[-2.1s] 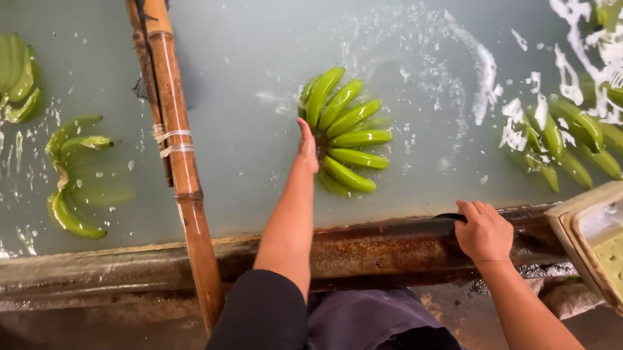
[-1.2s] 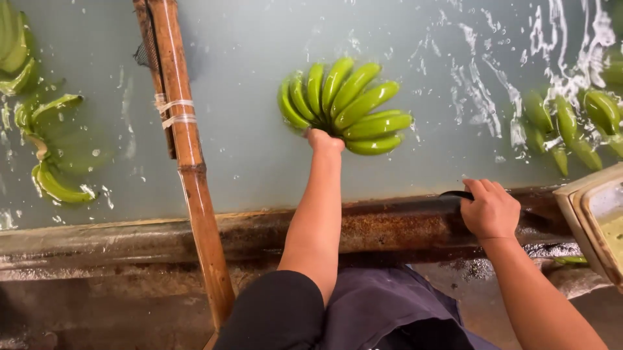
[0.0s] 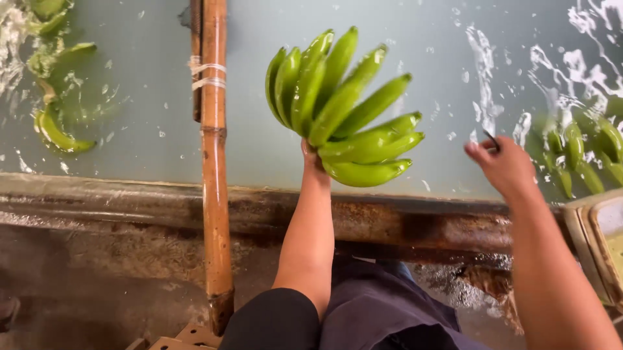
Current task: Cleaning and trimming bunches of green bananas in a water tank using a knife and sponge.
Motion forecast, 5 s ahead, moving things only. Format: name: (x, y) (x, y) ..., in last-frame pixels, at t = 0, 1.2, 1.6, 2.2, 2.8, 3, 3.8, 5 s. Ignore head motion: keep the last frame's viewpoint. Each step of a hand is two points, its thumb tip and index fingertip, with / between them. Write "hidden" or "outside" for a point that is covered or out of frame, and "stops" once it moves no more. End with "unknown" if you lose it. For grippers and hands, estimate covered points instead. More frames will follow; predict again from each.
small green banana bunch: (341, 112) (369, 120) (363, 123) (352, 123) (368, 118) (367, 123) (374, 135) (369, 116)
curved black knife: (494, 143) (391, 258) (407, 257) (429, 256) stops
thin green rubber band: hidden outside outside (563, 197) (463, 147) (438, 129) (408, 122) (356, 94)
left hand: (298, 123)/(315, 112) (368, 130)/(354, 123) (372, 162)/(367, 153) (334, 137)/(340, 141) (344, 142)/(344, 135) (348, 146)/(346, 134) (352, 137)/(352, 134) (346, 135)/(349, 133)
right hand: (464, 150)/(486, 145) (400, 272)/(388, 257) outside (570, 227)/(580, 229) (457, 150)/(456, 140) (427, 139)/(429, 126) (400, 129)/(411, 118) (435, 150)/(450, 118)

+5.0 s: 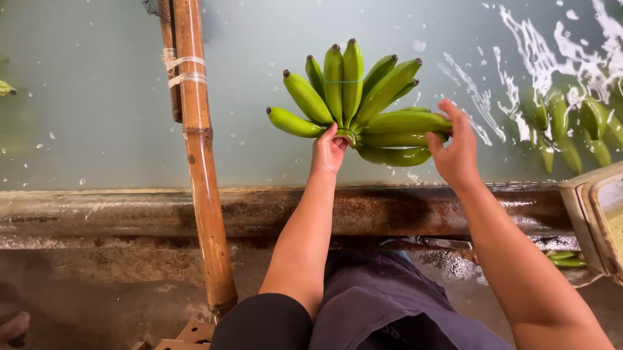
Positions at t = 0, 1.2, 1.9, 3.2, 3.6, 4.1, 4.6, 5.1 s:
small green banana bunch: (358, 105) (371, 91) (386, 88) (384, 38) (414, 67) (306, 83) outside outside
large green banana bunch: (572, 122) (572, 122) (572, 122) (572, 122) (572, 122) (566, 111) (494, 97) (413, 112)
left hand: (333, 125)/(336, 123) (362, 132)/(364, 106) (359, 119)/(329, 112) (338, 123)/(329, 108) (350, 134)/(323, 114) (278, 135)/(266, 120) (362, 98)/(358, 97) (367, 105)/(370, 115)
right hand: (429, 136)/(444, 102) (472, 132)/(464, 132) (421, 114)/(426, 108) (397, 142)/(410, 121) (418, 133)/(423, 124) (494, 118)/(513, 112) (449, 117)/(449, 107) (463, 139)/(457, 132)

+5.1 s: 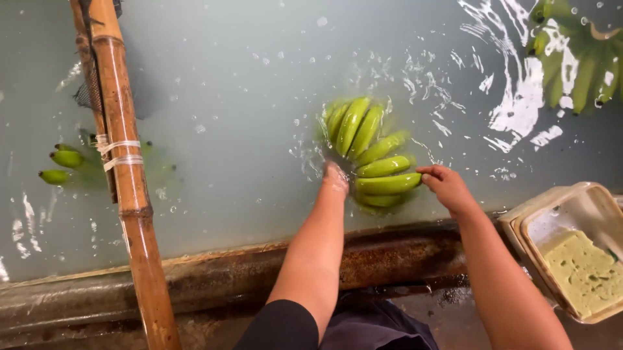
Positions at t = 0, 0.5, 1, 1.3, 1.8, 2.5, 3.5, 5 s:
large green banana bunch: (370, 154) (323, 133) (314, 147) (301, 137) (305, 147) (316, 141) (315, 156) (285, 176)
left hand: (326, 148)/(335, 153) (305, 153)/(319, 146) (280, 159)/(294, 151) (271, 158)/(285, 149) (266, 158)/(279, 145) (335, 174)/(320, 168) (315, 180)/(309, 174) (289, 175)/(304, 166)
right hand: (423, 177)/(417, 169) (374, 164)/(384, 143) (392, 282)/(388, 271) (392, 254)/(389, 245) (323, 191)/(317, 162) (429, 220)/(429, 215) (379, 156)/(378, 139) (318, 280)/(302, 268)

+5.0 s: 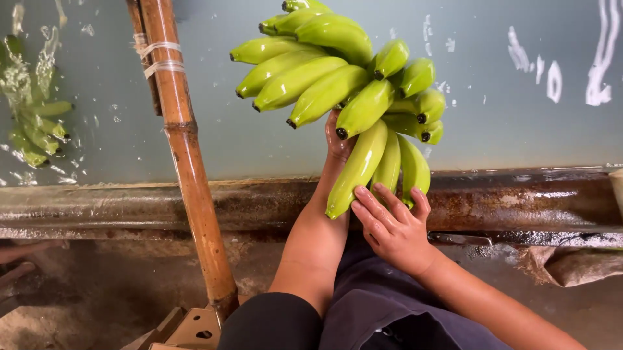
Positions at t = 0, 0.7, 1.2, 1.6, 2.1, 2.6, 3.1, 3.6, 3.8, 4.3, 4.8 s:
large green banana bunch: (346, 97) (349, 97) (381, 60) (396, 54) (411, 64) (391, 65) (379, 73) (360, 67) (364, 68) (370, 65) (374, 62)
curved black knife: (453, 238) (453, 238) (453, 238) (453, 238) (453, 238) (453, 238) (453, 238) (453, 238) (452, 224) (463, 231) (466, 161)
left hand: (341, 106)/(358, 97) (349, 109)/(362, 95) (369, 98)/(377, 102) (411, 78)/(389, 57) (386, 62)/(375, 63) (340, 59)/(352, 74) (321, 88)/(333, 92) (323, 108)/(336, 107) (323, 110)/(336, 109) (331, 85)/(344, 84) (323, 78)/(343, 79)
right hand: (369, 217)/(355, 202) (385, 213)/(379, 194) (488, 170)/(496, 156) (504, 164)/(505, 163) (505, 164)/(507, 166) (509, 163)/(510, 167) (520, 162)/(520, 165) (467, 210)/(468, 203) (442, 234)/(447, 217) (449, 241)/(451, 233) (462, 170)/(461, 152)

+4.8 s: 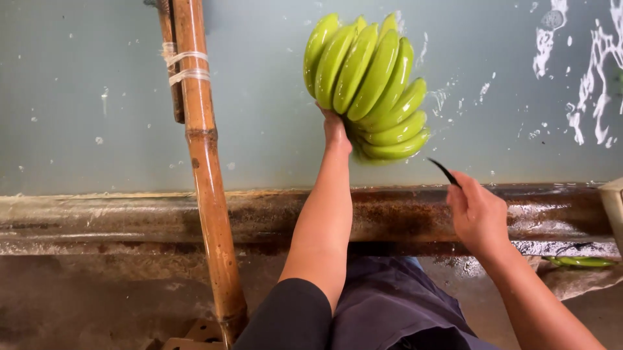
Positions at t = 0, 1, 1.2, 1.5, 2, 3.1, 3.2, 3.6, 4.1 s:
large green banana bunch: (368, 87) (365, 78) (364, 75) (366, 77) (353, 95) (367, 96) (357, 89) (339, 90) (228, 110)
curved black knife: (456, 182) (384, 113) (377, 109) (377, 98) (477, 91) (569, 153) (569, 168) (559, 206) (587, 333)
single curved green banana: hidden (366, 39) (371, 36) (376, 41) hidden (563, 46) (585, 61) (551, 126) (562, 270)
left hand: (320, 99)/(337, 100) (358, 88)/(349, 102) (361, 86)/(350, 100) (364, 90)/(350, 103) (306, 89)/(311, 101) (311, 99)/(324, 97) (310, 100)/(326, 98) (301, 97)/(323, 88) (240, 120)/(245, 119)
right hand: (454, 189)/(453, 174) (385, 112)/(381, 90) (380, 118)/(378, 90) (385, 107)/(376, 95) (465, 56)/(464, 53) (602, 98)/(565, 112) outside/(576, 138) (593, 164)/(558, 169) (598, 298)/(583, 296)

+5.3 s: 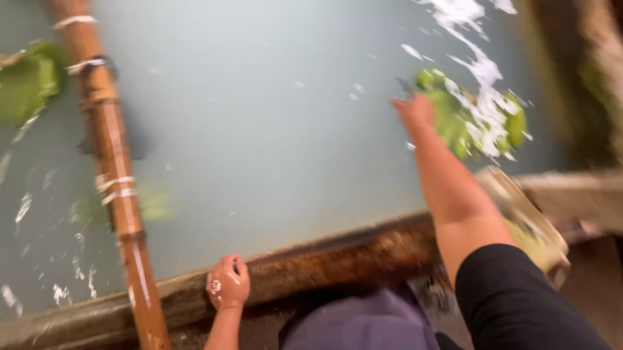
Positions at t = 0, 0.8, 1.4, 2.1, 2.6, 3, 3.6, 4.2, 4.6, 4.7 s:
wide green banana bunch: (472, 117) (413, 107) (326, 138) (298, 155) (277, 183) (276, 183) (275, 168) (271, 158) (285, 171) (287, 173)
curved black knife: (407, 92) (391, 153) (380, 200) (401, 218) stops
left hand: (237, 259)/(235, 258) (242, 268)/(242, 272) (246, 252)/(245, 252) (318, 179)/(309, 169) (237, 182)/(258, 181) (242, 192)/(260, 182) (245, 187)/(266, 170) (282, 161)/(268, 156) (303, 190)/(308, 198) (285, 188)/(299, 199)
right hand: (395, 103)/(409, 107) (377, 141)/(381, 126) (380, 204)/(375, 189) (402, 219)/(401, 211) stops

